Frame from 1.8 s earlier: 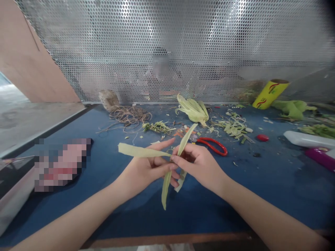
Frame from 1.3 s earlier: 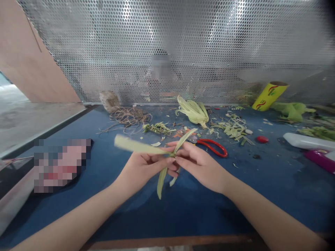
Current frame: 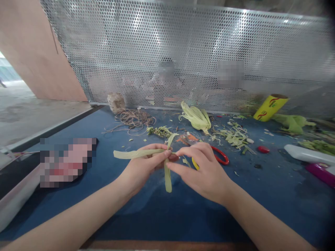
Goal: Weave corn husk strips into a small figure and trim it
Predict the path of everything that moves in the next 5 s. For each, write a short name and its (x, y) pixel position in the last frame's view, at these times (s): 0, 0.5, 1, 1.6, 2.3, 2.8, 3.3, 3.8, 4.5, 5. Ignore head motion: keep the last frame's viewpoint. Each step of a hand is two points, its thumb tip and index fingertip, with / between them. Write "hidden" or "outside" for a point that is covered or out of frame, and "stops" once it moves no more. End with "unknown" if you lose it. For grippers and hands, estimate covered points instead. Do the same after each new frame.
knotted pale green corn husk strips: (168, 154) (174, 156) (173, 156) (174, 161) (179, 167) (178, 168) (177, 170) (178, 169) (181, 178) (180, 174)
left hand: (173, 152)/(169, 150) (177, 158)/(173, 154) (177, 158)/(170, 154) (177, 167)/(174, 163) (182, 170)/(180, 171) (189, 179)/(186, 176) (183, 174)/(181, 176) (187, 174)/(184, 176) (188, 183)/(188, 193) (182, 178)/(187, 183)
right hand: (179, 166)/(169, 164) (183, 154)/(180, 155) (179, 156)/(181, 143) (178, 167)/(173, 169) (181, 160)/(176, 157) (176, 165)/(178, 166) (189, 165)/(180, 167) (188, 164)/(184, 163) (178, 173)/(174, 176) (188, 173)/(172, 171)

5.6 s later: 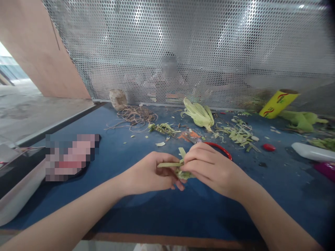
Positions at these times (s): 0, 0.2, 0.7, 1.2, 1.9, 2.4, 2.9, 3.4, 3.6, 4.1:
knotted pale green corn husk strips: (181, 167) (180, 171) (180, 173) (179, 170) (183, 157) (187, 157) (193, 152) (185, 161) (178, 169) (181, 161)
left hand: (177, 184)/(188, 178) (181, 188)/(187, 181) (181, 184)/(183, 183) (175, 179)/(182, 179) (182, 170)/(173, 152) (182, 167)/(170, 154) (176, 162)/(169, 153) (168, 151)/(166, 151) (174, 157)/(164, 173) (181, 161)/(174, 157)
right hand: (190, 171)/(183, 175) (189, 175)/(182, 180) (184, 172)/(184, 178) (184, 175)/(178, 173) (177, 174)/(172, 146) (178, 169)/(177, 163) (186, 155)/(187, 152) (181, 168)/(182, 161) (174, 179)/(177, 173) (181, 151)/(172, 158)

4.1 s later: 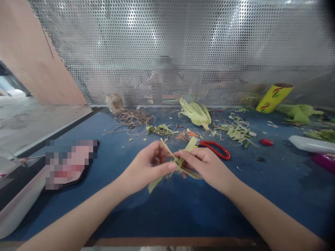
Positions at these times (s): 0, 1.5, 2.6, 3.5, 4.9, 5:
knotted pale green corn husk strips: (178, 162) (177, 160) (182, 157) (177, 155) (166, 153) (168, 157)
left hand: (178, 162)/(172, 159) (168, 151)/(167, 163) (181, 170)/(177, 183) (178, 163)/(179, 164) (174, 158)/(173, 150) (177, 163)/(172, 141)
right hand: (178, 153)/(169, 159) (174, 167)/(170, 163) (178, 160)/(178, 163) (179, 156)/(180, 163) (185, 161)/(183, 155) (179, 166)/(175, 147)

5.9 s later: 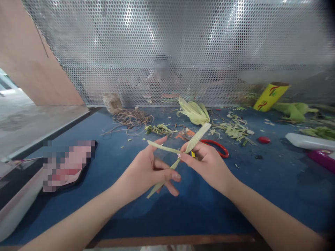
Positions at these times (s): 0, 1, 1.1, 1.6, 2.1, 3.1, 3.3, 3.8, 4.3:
knotted pale green corn husk strips: (181, 155) (180, 155) (182, 154) (179, 159) (179, 162) (176, 157) (175, 157) (176, 156) (179, 156)
left hand: (180, 173)/(165, 138) (161, 146)/(165, 150) (161, 145)/(164, 153) (181, 165)/(182, 162) (185, 169)/(185, 175) (171, 154)/(172, 149) (169, 151)/(168, 148) (177, 164)/(161, 133) (177, 169)/(167, 138)
right hand: (179, 155)/(179, 156) (179, 156)/(175, 161) (181, 155)/(177, 159) (179, 152)/(175, 151) (178, 157)/(174, 158) (178, 158)/(176, 161) (176, 160)/(178, 165) (173, 162)/(173, 157) (176, 158)/(176, 160)

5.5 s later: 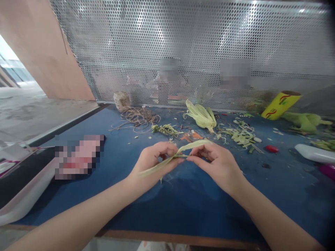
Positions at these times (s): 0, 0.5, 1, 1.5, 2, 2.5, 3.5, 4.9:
knotted pale green corn husk strips: (177, 155) (178, 153) (184, 160) (187, 161) (181, 155) (181, 159) (176, 153) (179, 154)
left hand: (182, 158)/(178, 160) (178, 154)/(180, 154) (188, 164)/(188, 169) (188, 165)/(190, 168) (179, 149)/(187, 162) (186, 153)/(183, 168) (183, 153)/(183, 155) (184, 159)/(178, 155)
right hand: (188, 157)/(192, 158) (192, 155)/(198, 159) (185, 157)/(186, 156) (189, 151)/(193, 156) (191, 148)/(188, 149) (180, 160)/(185, 162) (190, 160)/(185, 153) (183, 152)/(183, 158)

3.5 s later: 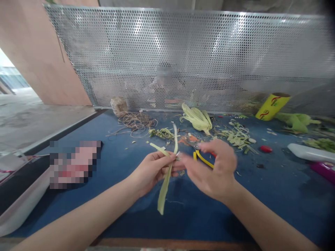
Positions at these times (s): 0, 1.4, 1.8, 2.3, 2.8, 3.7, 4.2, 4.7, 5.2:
knotted pale green corn husk strips: (172, 157) (176, 158) (174, 158) (176, 166) (180, 164) (182, 170) (185, 179) (181, 176) (180, 172)
left hand: (179, 157)/(179, 159) (180, 163)/(175, 159) (175, 158)/(171, 155) (181, 173)/(181, 171) (186, 176)/(187, 176) (186, 168)/(184, 183) (189, 179)/(188, 190) (183, 174)/(184, 187) (182, 184)/(184, 187)
right hand: (186, 163)/(180, 157) (179, 156)/(179, 161) (186, 159)/(179, 147) (180, 166)/(179, 167) (180, 164)/(184, 152) (187, 160)/(184, 160) (183, 167)/(167, 170) (187, 174)/(174, 171) (186, 174)/(183, 180)

